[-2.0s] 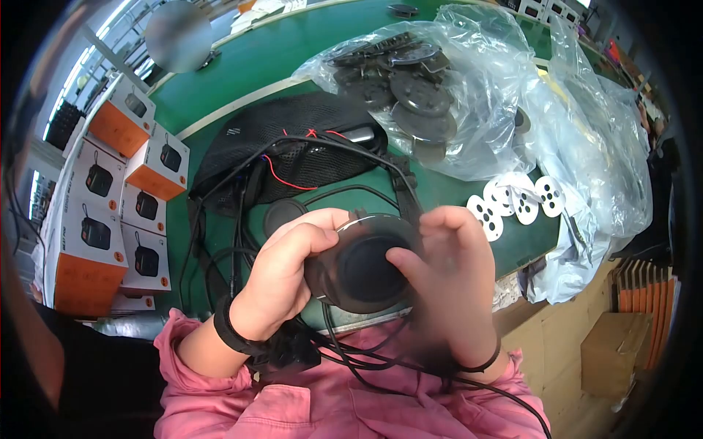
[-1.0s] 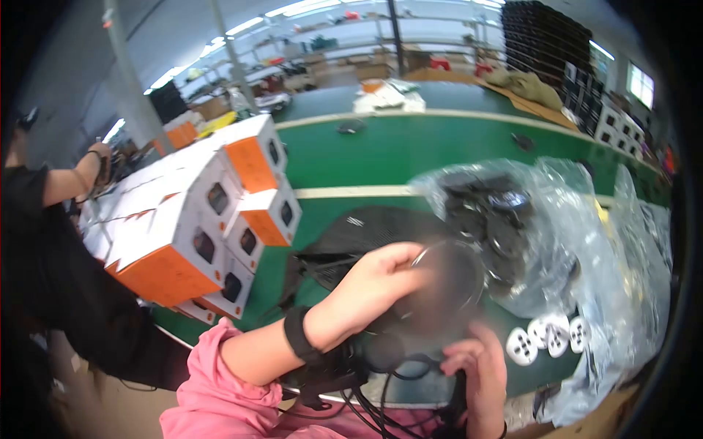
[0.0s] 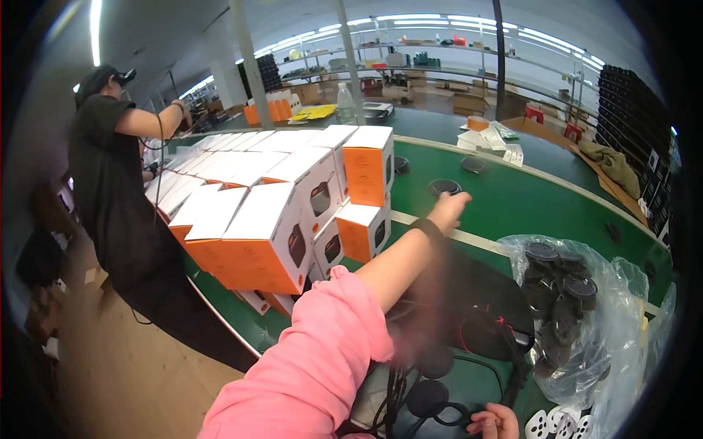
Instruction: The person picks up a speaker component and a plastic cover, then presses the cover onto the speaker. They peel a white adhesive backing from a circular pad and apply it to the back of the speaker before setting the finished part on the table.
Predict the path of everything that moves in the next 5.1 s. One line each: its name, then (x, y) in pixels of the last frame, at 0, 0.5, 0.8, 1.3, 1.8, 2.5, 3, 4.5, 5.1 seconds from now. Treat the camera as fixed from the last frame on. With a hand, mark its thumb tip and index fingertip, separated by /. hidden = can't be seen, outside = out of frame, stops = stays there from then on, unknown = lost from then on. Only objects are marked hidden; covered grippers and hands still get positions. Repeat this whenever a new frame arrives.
black circular pad: (427, 397) (427, 397) (427, 397) (427, 397) (427, 397) (427, 397) (426, 401) (498, 356) (496, 365)
left hand: (466, 193)/(459, 198) (481, 396)/(486, 387) (478, 349)/(481, 348) (478, 351)/(483, 354) (477, 347)/(482, 348) (477, 345)/(482, 348) (476, 342)/(481, 346) (481, 369)/(486, 365) (480, 372)/(486, 367)
right hand: (488, 418)/(488, 405) (508, 435)/(512, 420) (517, 436)/(527, 425) (532, 426)/(546, 414) outside/(516, 424) (458, 408)/(467, 391) (438, 399)/(452, 391) (496, 377)/(500, 377) (494, 375)/(495, 375)

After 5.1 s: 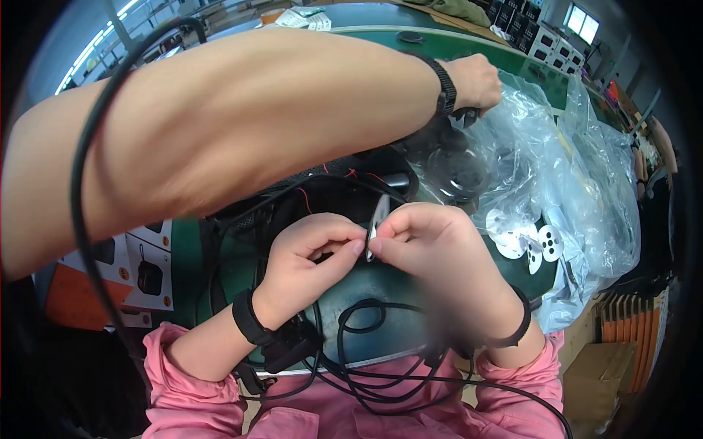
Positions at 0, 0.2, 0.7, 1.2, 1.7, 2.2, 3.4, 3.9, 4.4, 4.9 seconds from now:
round dark plastic cover: (456, 170) (456, 170) (456, 170) (456, 170) (456, 170) (463, 172) (359, 257) (310, 221) (305, 225) (306, 235)
black circular pad: (376, 227) (376, 225) (372, 224) (378, 220) (500, 307) (484, 269) (510, 325) (361, 226) (375, 229) (343, 252)
white perforated adhesive backing: (380, 222) (382, 219) (550, 237) (543, 253) (541, 249) (541, 249) hidden hidden hidden hidden
left hand: (358, 247)/(361, 238) (363, 251)/(364, 237) (344, 229)/(348, 226) (356, 235)/(359, 226) (479, 320)/(511, 310) (458, 178)/(431, 162) (329, 224)/(342, 187) (270, 220)/(277, 184) (270, 224)/(287, 193) (261, 234)/(284, 208)
right hand: (377, 243)/(379, 241) (379, 247)/(380, 244) (556, 246)/(553, 243) (544, 251)/(547, 246) (503, 277)/(490, 264) (506, 264)/(503, 244) (519, 334)/(525, 306) (370, 209)/(356, 190) (379, 205)/(371, 180) (350, 256)/(347, 226)

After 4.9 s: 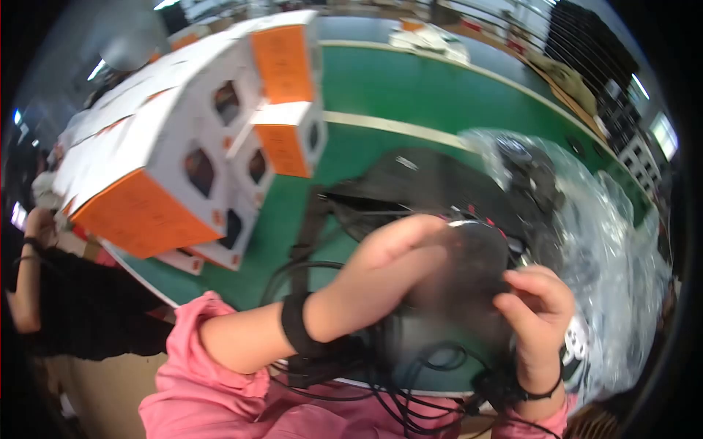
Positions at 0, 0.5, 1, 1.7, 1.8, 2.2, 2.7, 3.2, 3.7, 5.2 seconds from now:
round dark plastic cover: (461, 269) (484, 290) (471, 304) (473, 305) (474, 304) (473, 290) (471, 288) (474, 289) (487, 280) (554, 145)
black circular pad: (489, 296) (486, 302) (489, 309) (487, 309) (487, 308) (482, 295) (475, 293) (475, 291) (486, 283) (553, 144)
left hand: (439, 256)/(460, 239) (440, 325)/(469, 275) (450, 323)/(472, 288) (453, 323)/(472, 297) (453, 322)/(472, 299) (450, 307)/(463, 290) (443, 261)/(460, 264) (442, 253)/(460, 256) (445, 275)/(456, 245) (446, 287)/(464, 276)
right hand: (495, 302)/(507, 278) (492, 324)/(499, 312) (492, 332)/(501, 315) (493, 329)/(500, 312) (491, 329)/(500, 312) (490, 312)/(497, 300) (481, 295)/(493, 283) (477, 289)/(497, 262) (481, 293)/(477, 249) (553, 164)/(546, 142)

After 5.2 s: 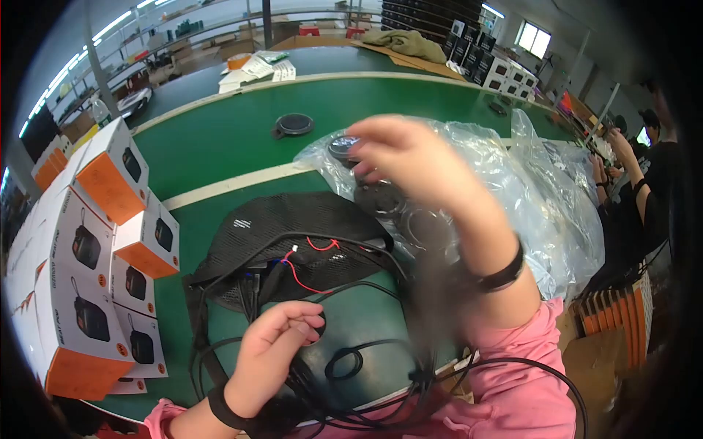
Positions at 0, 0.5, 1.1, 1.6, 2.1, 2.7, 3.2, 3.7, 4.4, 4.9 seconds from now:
black circular pad: hidden (402, 177) (410, 180) (355, 280) (315, 306) (311, 299) (312, 301) (314, 310) (314, 319) (322, 310)
white perforated adhesive backing: hidden hidden hidden hidden hidden (313, 297) (311, 300) (313, 307) (410, 317) (501, 258)
black circular pad: hidden hidden hidden (358, 285) (331, 334) stops
left hand: (306, 328)/(320, 309) (305, 327)/(319, 309) (308, 327)/(323, 314) (300, 327)/(314, 331) (312, 327)/(314, 326) (313, 329)/(313, 322) (316, 332)/(310, 333) (317, 335)/(316, 331) (294, 330)/(299, 327) (295, 323)/(301, 319)
right hand: (365, 158)/(356, 135) (409, 193)/(409, 166) (409, 198)/(414, 177) (373, 278)/(362, 252) (334, 313)/(324, 294) (337, 324)/(332, 313) (342, 330)/(342, 325) (339, 337)/(353, 331) (445, 310)/(434, 312) (503, 274)/(504, 272)

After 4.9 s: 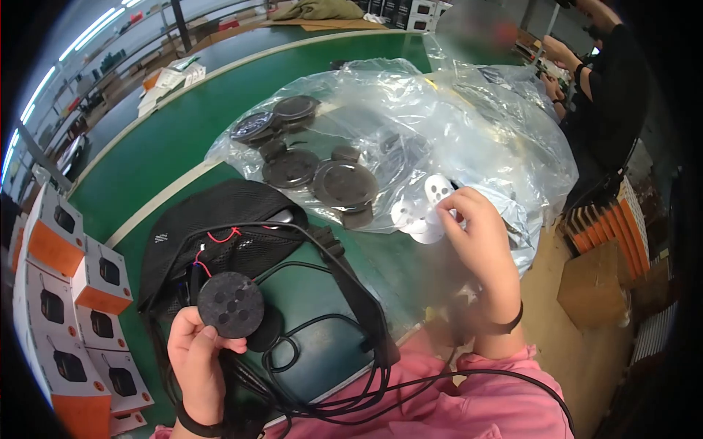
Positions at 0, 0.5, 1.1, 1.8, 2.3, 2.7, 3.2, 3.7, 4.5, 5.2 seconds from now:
round dark plastic cover: (344, 184) (344, 184) (349, 185) (249, 271) (222, 312) (218, 317) (220, 347) (222, 353) (217, 351) (224, 331)
black circular pad: (231, 305) (291, 348) (396, 257) (354, 307) (210, 303) (203, 310) (202, 351) (205, 356) (207, 352) (217, 339)
left hand: (206, 325)/(213, 318) (278, 355)/(274, 345) (325, 201)/(344, 170) (208, 304)/(234, 267) (190, 327)/(184, 282) (197, 338)/(193, 305) (218, 371)/(198, 337) (224, 368)/(201, 343) (222, 360)/(205, 343) (204, 336)/(212, 306)
right hand: (447, 215)/(449, 212) (368, 332)/(338, 292) (413, 257)/(405, 229) (400, 322)/(379, 317) (229, 286)/(209, 256) (247, 317)/(233, 296) (264, 340)/(238, 336) (269, 339)/(237, 335) (261, 336)/(235, 329) (253, 317)/(239, 292)

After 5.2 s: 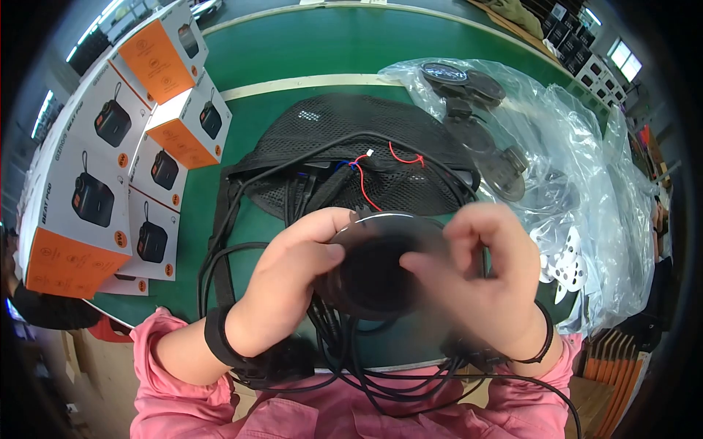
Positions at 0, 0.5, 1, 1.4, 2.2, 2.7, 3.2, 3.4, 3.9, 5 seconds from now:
round dark plastic cover: (382, 263) (389, 245) (338, 41) (309, 16) stops
black circular pad: (379, 271) (392, 247) (339, 39) (309, 15) stops
black circular pad: (357, 243) (357, 243) (357, 243) (357, 243) (387, 260) (409, 244) (403, 252) (405, 248) (411, 247) (418, 249)
left hand: (348, 256)/(374, 225) (335, 223)/(368, 199) (311, 32)/(305, 41) (287, 46)/(285, 50) (375, 260)/(365, 261) (391, 254)/(383, 250) (390, 270)/(388, 257) unknown
right hand: (422, 264)/(439, 232) (410, 257)/(397, 202) (442, 202)/(412, 198) (447, 204)/(417, 199) (394, 266)/(400, 259) (418, 239)/(410, 238) (416, 249)/(410, 242) (418, 249)/(413, 244) (414, 241)/(409, 238) (423, 250)/(419, 245)

